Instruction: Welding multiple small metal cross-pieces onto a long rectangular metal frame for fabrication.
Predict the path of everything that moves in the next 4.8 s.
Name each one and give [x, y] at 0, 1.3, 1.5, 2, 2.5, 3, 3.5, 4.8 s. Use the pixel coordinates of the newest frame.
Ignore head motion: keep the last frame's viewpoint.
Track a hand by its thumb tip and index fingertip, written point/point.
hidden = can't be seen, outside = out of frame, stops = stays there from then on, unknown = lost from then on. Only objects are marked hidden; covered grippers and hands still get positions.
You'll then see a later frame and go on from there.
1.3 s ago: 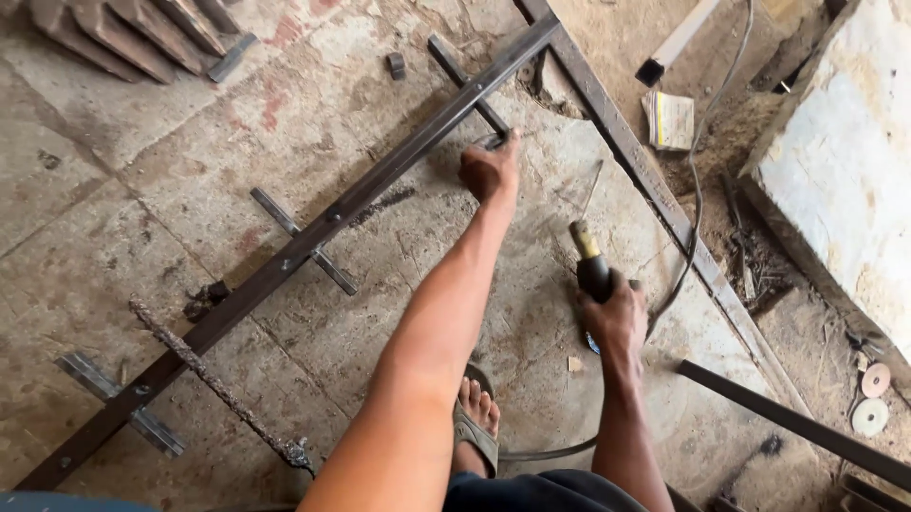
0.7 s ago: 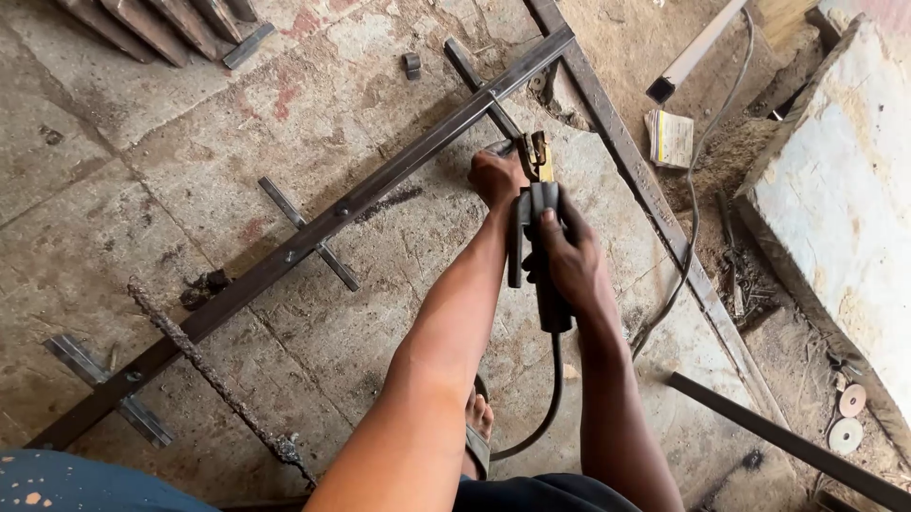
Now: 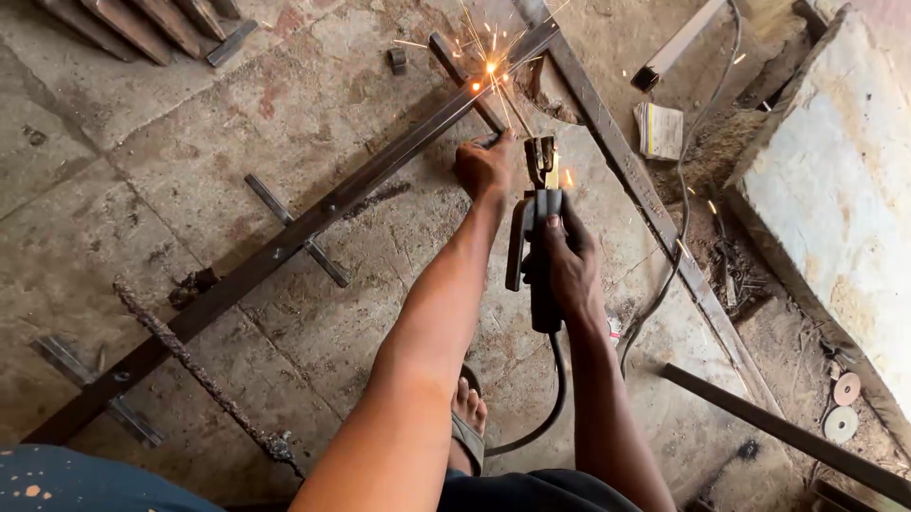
welding electrode holder: [544, 235] [535, 239] [534, 239] [535, 240] [591, 241] [604, 257] [607, 278] [607, 278]
rusty slag-covered rod: [199, 373] [199, 373] [199, 373] [199, 373] [199, 373] [199, 373] [199, 373] [354, 383]
long metal bar with cross-pieces: [296, 238] [296, 238] [296, 238] [296, 238] [296, 238] [296, 238] [296, 238] [332, 277]
small gray metal piece: [487, 142] [483, 147] [486, 148] [488, 148] [490, 147] [498, 161] outside [34, 498]
left hand: [510, 132]/[495, 145] [503, 144]/[492, 153] [504, 142]/[498, 142] [501, 155]/[494, 148] [514, 136]/[496, 152] [505, 177]/[482, 166] outside outside
right hand: [551, 216]/[557, 189] [541, 217]/[536, 196] [541, 217]/[540, 195] [545, 219]/[538, 197] [587, 239]/[614, 214] [567, 253]/[589, 232] [256, 302]/[242, 275] [361, 369]/[371, 366]

